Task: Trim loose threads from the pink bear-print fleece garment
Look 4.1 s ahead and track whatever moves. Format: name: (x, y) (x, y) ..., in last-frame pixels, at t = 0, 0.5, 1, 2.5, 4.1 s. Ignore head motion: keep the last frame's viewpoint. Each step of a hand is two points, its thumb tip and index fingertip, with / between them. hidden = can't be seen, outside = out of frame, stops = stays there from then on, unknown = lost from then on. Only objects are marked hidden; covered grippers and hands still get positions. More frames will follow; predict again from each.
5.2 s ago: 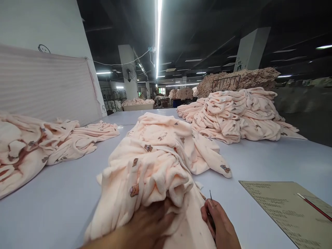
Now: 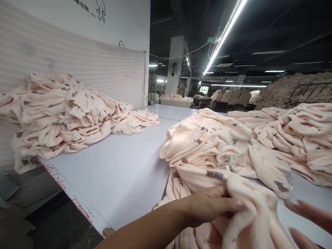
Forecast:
pink bear-print fleece garment: (228, 211) (223, 209) (217, 211) (224, 212) (237, 214)
green thread snips: hidden (256, 205) (261, 201) hidden (232, 222)
left hand: (249, 204)/(257, 202) (226, 235)/(213, 214) unknown

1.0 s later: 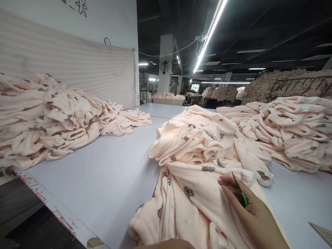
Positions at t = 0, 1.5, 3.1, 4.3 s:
pink bear-print fleece garment: (202, 206) (208, 207) (220, 207) (214, 193)
green thread snips: (241, 192) hidden (214, 216) (233, 167)

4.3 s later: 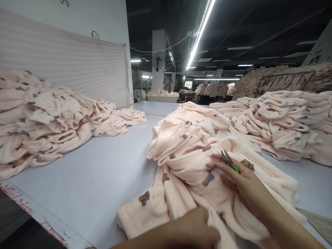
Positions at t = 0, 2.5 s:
pink bear-print fleece garment: (213, 190) (231, 200)
green thread snips: (231, 163) (226, 204)
right hand: (218, 161)/(214, 156) (212, 203)/(208, 187)

